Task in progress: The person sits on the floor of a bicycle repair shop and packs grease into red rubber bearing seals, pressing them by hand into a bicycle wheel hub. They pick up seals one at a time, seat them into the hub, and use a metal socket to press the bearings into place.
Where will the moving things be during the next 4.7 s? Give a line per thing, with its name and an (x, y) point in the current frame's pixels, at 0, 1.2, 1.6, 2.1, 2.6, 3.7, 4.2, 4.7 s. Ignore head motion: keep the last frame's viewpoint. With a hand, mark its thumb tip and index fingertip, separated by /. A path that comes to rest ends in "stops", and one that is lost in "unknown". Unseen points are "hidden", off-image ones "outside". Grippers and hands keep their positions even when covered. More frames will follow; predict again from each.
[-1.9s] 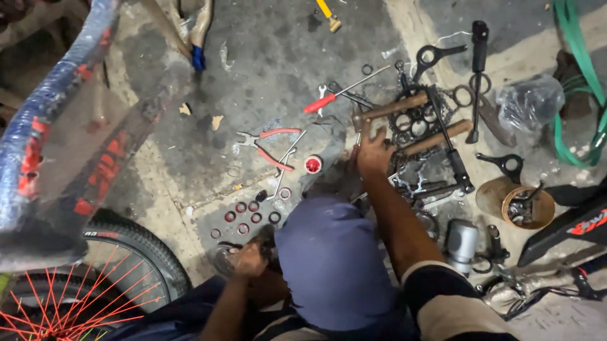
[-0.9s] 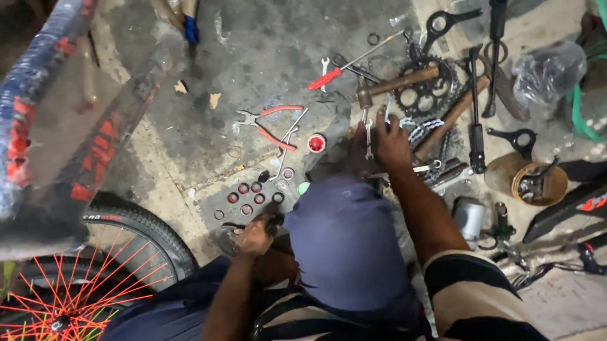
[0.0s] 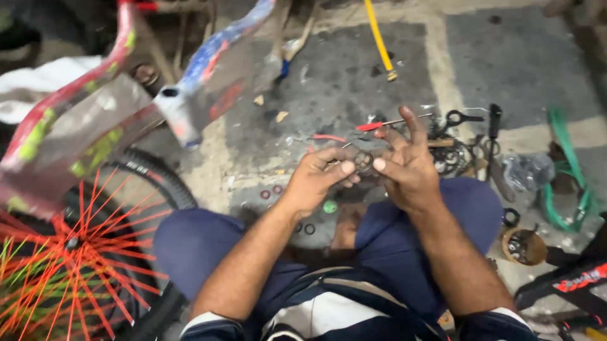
greased metal bearing ring: (362, 161) (298, 160) (298, 169) (296, 169) (295, 168) (285, 168) (276, 168) (276, 164)
left hand: (351, 166)/(358, 160) (296, 173)/(294, 147) (302, 185)/(296, 154) (296, 182)/(293, 154) (296, 181)/(291, 153) (279, 178)/(279, 156) (268, 173)/(274, 151) (270, 170)/(276, 151)
right hand: (379, 166)/(404, 108) (302, 192)/(325, 154) (310, 179)/(337, 124) (306, 203)/(328, 177) (304, 202)/(330, 170) (321, 172)/(317, 151) (349, 178)/(352, 168) (347, 177)/(349, 168)

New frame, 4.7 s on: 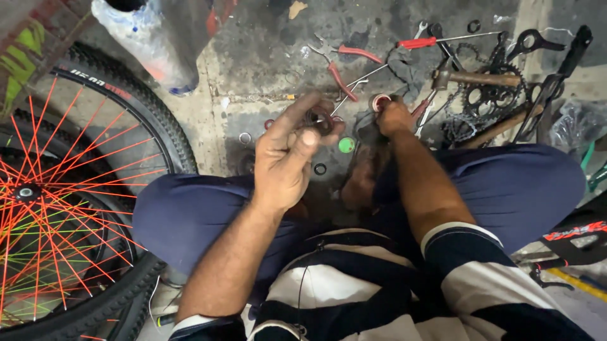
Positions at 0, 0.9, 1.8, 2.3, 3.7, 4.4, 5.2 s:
greased metal bearing ring: (318, 120) (338, 118) (342, 130) (370, 170) (348, 138) (353, 140) (352, 132)
left hand: (311, 134)/(316, 96) (328, 147)/(332, 98) (337, 164)/(326, 118) (353, 195)/(361, 160) (340, 166)/(337, 128) (347, 173)/(352, 122) (343, 158)/(347, 115)
right hand: (375, 107)/(378, 95) (354, 176)/(356, 110) (368, 175)/(424, 76) (376, 200)/(339, 82) (354, 188)/(435, 181) (369, 169)/(428, 75) (355, 179)/(432, 166)

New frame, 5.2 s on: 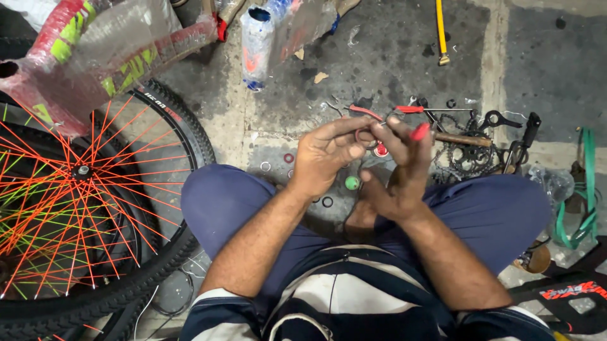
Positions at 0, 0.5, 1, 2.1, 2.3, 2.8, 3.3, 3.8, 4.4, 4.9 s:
greased metal bearing ring: (366, 136) (369, 142) (366, 137) (364, 135) (360, 133) (326, 160) (308, 175) stops
left hand: (360, 150)/(364, 121) (365, 157)/(372, 128) (359, 151)/(366, 120) (361, 153)/(361, 120) (360, 150)/(360, 118) (326, 175)/(337, 159) (305, 173)/(310, 165) (298, 170)/(291, 161) (303, 172)/(298, 170) (300, 189)/(297, 174)
right hand: (368, 170)/(424, 137) (382, 155)/(420, 102) (371, 179)/(385, 145) (366, 178)/(400, 160) (383, 176)/(430, 152) (431, 149)/(484, 134) (447, 155)/(450, 139) (480, 156)/(472, 148) (449, 162)/(474, 148) (450, 152)/(449, 146)

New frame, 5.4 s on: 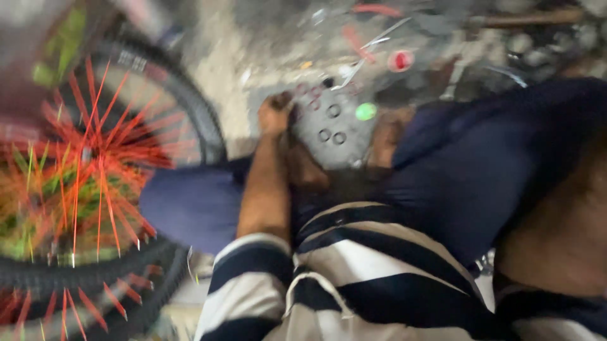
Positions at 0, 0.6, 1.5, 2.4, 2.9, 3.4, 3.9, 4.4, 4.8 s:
greased metal bearing ring: hidden hidden hidden hidden hidden (471, 17) (350, 56) (337, 64) (336, 65)
small wooden-handled hammer: (520, 19) (520, 19) (478, 86) (480, 79) hidden hidden hidden hidden hidden
left hand: (297, 97)/(285, 88) (326, 129)/(321, 114) (333, 118)/(328, 110) (327, 119)/(322, 109) (342, 87)/(342, 72) (452, 32)/outside (347, 79)/(349, 30) (335, 80)/(331, 40) (333, 80)/(328, 39)
right hand: (593, 89)/outside (526, 87)/outside (481, 93)/(521, 66) outside outside (482, 40)/outside (371, 129)/(474, 55) (340, 120)/(386, 85) (342, 127)/(402, 79)

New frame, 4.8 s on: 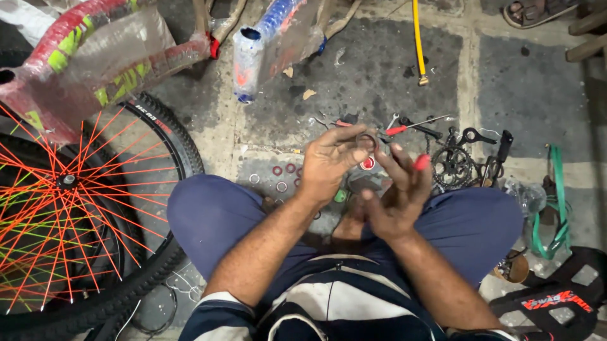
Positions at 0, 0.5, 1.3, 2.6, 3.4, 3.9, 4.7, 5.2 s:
greased metal bearing ring: (366, 144) (370, 152) (367, 152) (369, 153) (372, 154) (368, 152) (375, 154) (376, 158)
left hand: (363, 153)/(362, 128) (368, 164)/(373, 137) (366, 162)/(364, 135) (365, 164)/(370, 136) (367, 166)/(371, 139) (365, 164)/(368, 136) (369, 167)/(375, 139) (374, 174)/(375, 143)
right hand: (368, 183)/(426, 151) (374, 175)/(439, 133) (368, 188)/(428, 159) (375, 194)/(415, 154) (363, 191)/(416, 165) (370, 187)/(400, 168) (372, 189)/(432, 172) (388, 181)/(430, 137)

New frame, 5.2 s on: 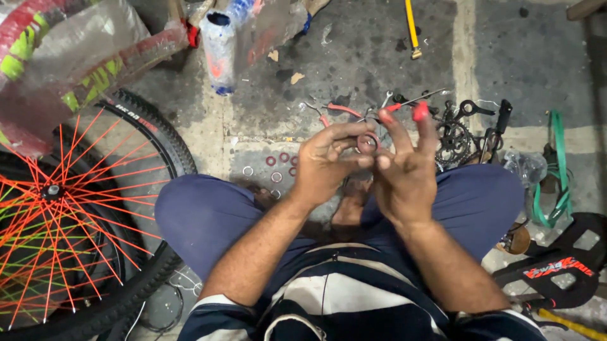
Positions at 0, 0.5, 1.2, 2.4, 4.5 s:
greased metal bearing ring: (367, 143) (361, 139) (362, 140) (318, 142) hidden
left hand: (366, 160)/(364, 126) (355, 151)/(359, 126) (358, 152)/(360, 125) (320, 146)/(320, 125) (278, 146)/(270, 142)
right hand: (381, 166)/(423, 116) (354, 182)/(405, 155) (361, 190)/(409, 143) (398, 155)/(458, 127) (507, 195)/(546, 191)

